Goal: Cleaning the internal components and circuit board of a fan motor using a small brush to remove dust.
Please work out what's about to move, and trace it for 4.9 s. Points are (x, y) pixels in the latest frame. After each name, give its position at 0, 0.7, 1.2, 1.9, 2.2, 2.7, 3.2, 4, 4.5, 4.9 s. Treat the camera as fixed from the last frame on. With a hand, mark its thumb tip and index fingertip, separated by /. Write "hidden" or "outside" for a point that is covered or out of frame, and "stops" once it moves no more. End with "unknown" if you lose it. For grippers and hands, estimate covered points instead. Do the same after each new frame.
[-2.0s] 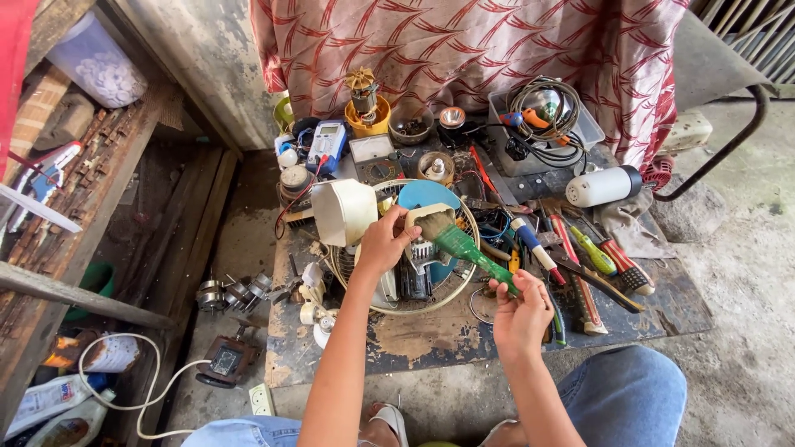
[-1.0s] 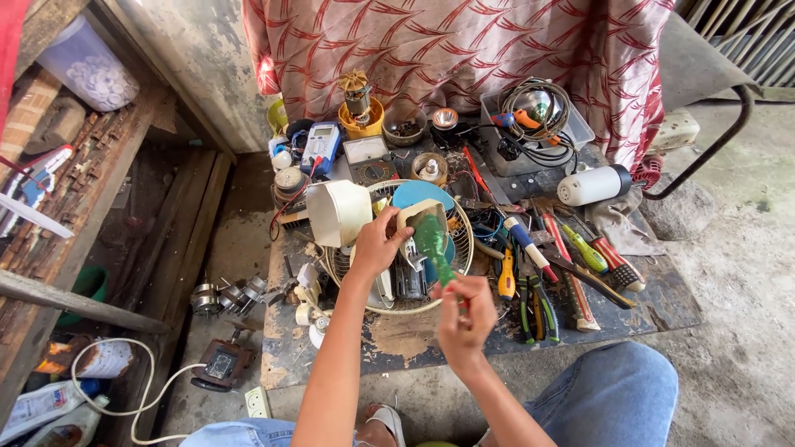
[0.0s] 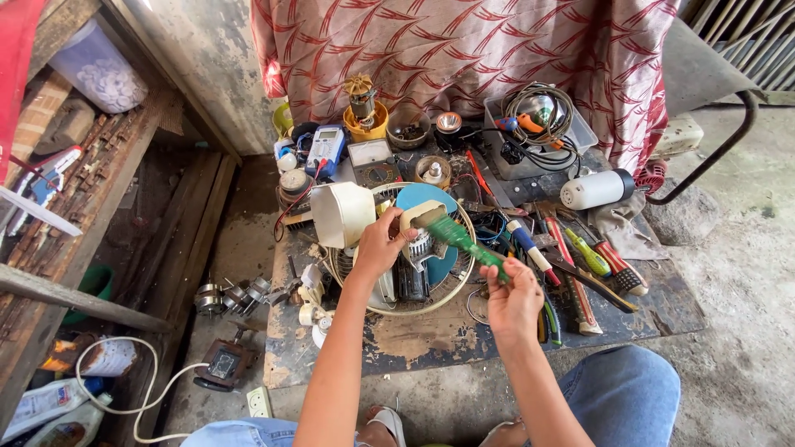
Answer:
green-handled paintbrush: (468, 246) (478, 264) (462, 265) (465, 283) (448, 289) (453, 293) (460, 286) (469, 279) (464, 272) (457, 279)
right hand: (506, 268)/(509, 265) (499, 291)/(497, 292) (489, 284)/(487, 283) (490, 304)/(488, 308) (464, 315)/(464, 315) (469, 321)/(469, 321) (476, 316)/(470, 315) (482, 308)/(482, 310) (477, 300)/(476, 301) (467, 307)/(468, 306)

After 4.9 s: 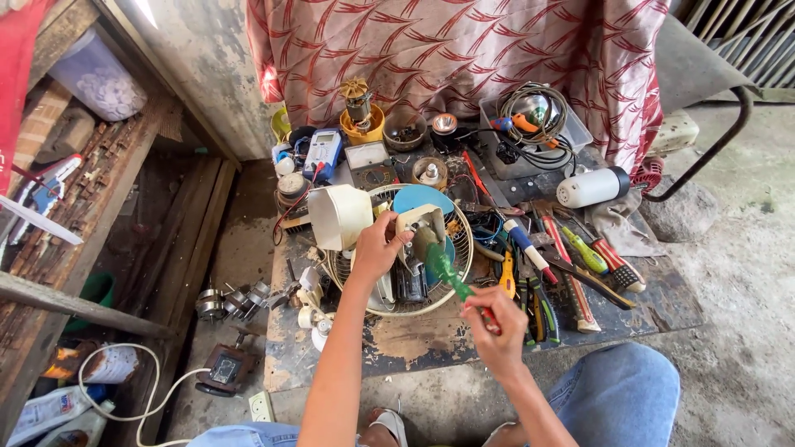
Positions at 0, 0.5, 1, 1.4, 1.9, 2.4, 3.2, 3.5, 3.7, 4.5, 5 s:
green-handled paintbrush: (453, 279) (450, 284) (444, 289) (443, 285) (444, 289) (450, 288) (450, 274) (462, 277) (450, 288) (441, 293) (448, 290)
right hand: (464, 307)/(465, 305) (464, 314)/(459, 313) (460, 317)/(458, 315) (458, 315)/(457, 313) (461, 316)/(459, 315) (465, 312)/(462, 310) (463, 303)/(464, 304) (481, 301)/(481, 300) (466, 314)/(465, 311) (462, 330)/(448, 331) (467, 322)/(455, 318)

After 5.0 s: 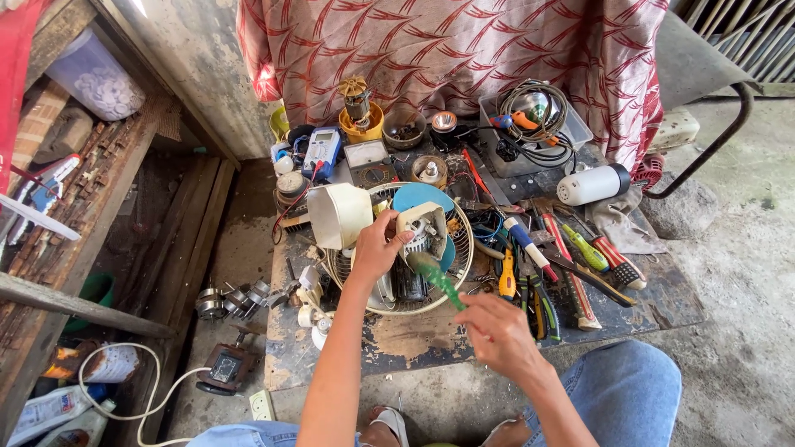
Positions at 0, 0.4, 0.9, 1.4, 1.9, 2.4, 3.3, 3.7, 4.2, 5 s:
green-handled paintbrush: (448, 289) (444, 292) (453, 283) (468, 295) (466, 283) (470, 278) (466, 274) (461, 259) (458, 255) (479, 257)
right hand: (467, 320)/(455, 317) (466, 322)/(456, 319) (471, 316)/(466, 313) (500, 310)/(504, 306) (497, 298)/(500, 300) (489, 304)/(489, 302) (481, 302)/(480, 303) (475, 293)/(475, 293) (471, 279)/(462, 285) (503, 267)/(496, 262)

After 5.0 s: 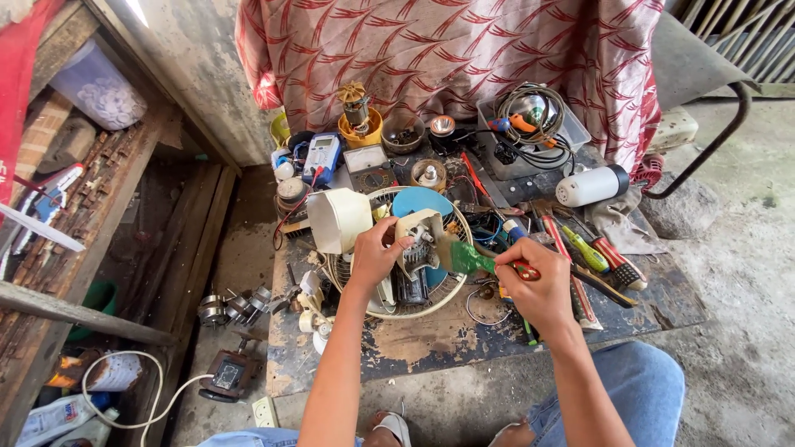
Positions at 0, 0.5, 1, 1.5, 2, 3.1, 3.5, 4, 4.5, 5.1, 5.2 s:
green-handled paintbrush: (479, 261) (474, 261) (466, 288) (467, 293) (472, 272) (472, 281) (460, 289) (450, 291) (454, 295) (452, 289) (443, 293)
right hand: (504, 270)/(497, 265) (495, 282)/(490, 281) (483, 304)/(482, 308) (490, 304)/(488, 305) (501, 275)/(502, 273) (500, 300)/(496, 300) (488, 310)/(486, 313) (467, 315)/(467, 317) (477, 312)/(476, 313) (472, 314)/(473, 315) (462, 319)/(464, 320)

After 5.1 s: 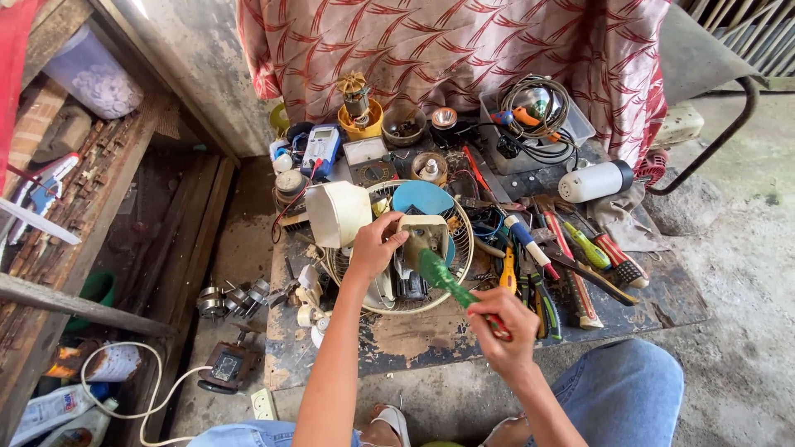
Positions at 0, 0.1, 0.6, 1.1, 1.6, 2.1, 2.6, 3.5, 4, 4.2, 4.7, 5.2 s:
green-handled paintbrush: (451, 284) (442, 289) (442, 291) (461, 291) (462, 283) (452, 278) (439, 285) (473, 271) (469, 273) (471, 270) (471, 270) (473, 277)
right hand: (471, 310)/(472, 311) (461, 315)/(463, 316) (462, 316)/(462, 319) (476, 304)/(472, 306) (482, 309)/(481, 311) (466, 315)/(465, 318) (459, 322)/(457, 323) (504, 284)/(506, 288) (499, 285)/(503, 286) (501, 280)/(507, 282) (501, 283)/(504, 284) (498, 297)/(498, 297)

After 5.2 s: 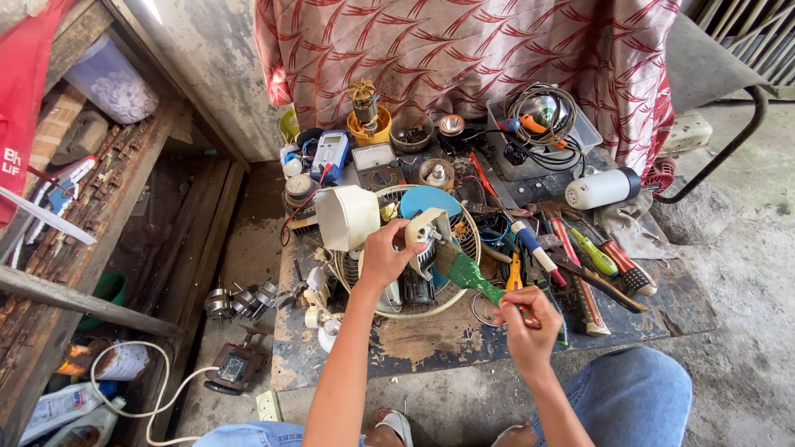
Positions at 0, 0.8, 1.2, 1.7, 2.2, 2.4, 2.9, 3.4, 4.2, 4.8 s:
green-handled paintbrush: (481, 283) (477, 289) (480, 288) (482, 275) (503, 267) (482, 277) (467, 293) (470, 292) (510, 283) (464, 290)
cream plastic fan motor cover: (427, 240) (425, 243) (426, 241) (424, 238) (425, 239) (420, 256) (420, 251) (420, 248) (429, 240) (420, 252)
left hand: (426, 244)/(412, 227) (422, 243)/(411, 222) (423, 243)/(412, 224) (421, 241)/(407, 220) (418, 254)/(420, 230) (404, 264)/(424, 262) (424, 280)/(417, 216) (434, 276)/(415, 213) (428, 254)/(418, 190) (424, 241)/(398, 215)
right hand: (505, 303)/(506, 303) (501, 316)/(502, 318) (507, 317)/(507, 320) (498, 305)/(499, 308) (522, 306)/(526, 308) (494, 310)/(498, 308) (488, 329)/(487, 328) (488, 322)/(486, 323) (541, 317)/(544, 315) (486, 329)/(484, 314)

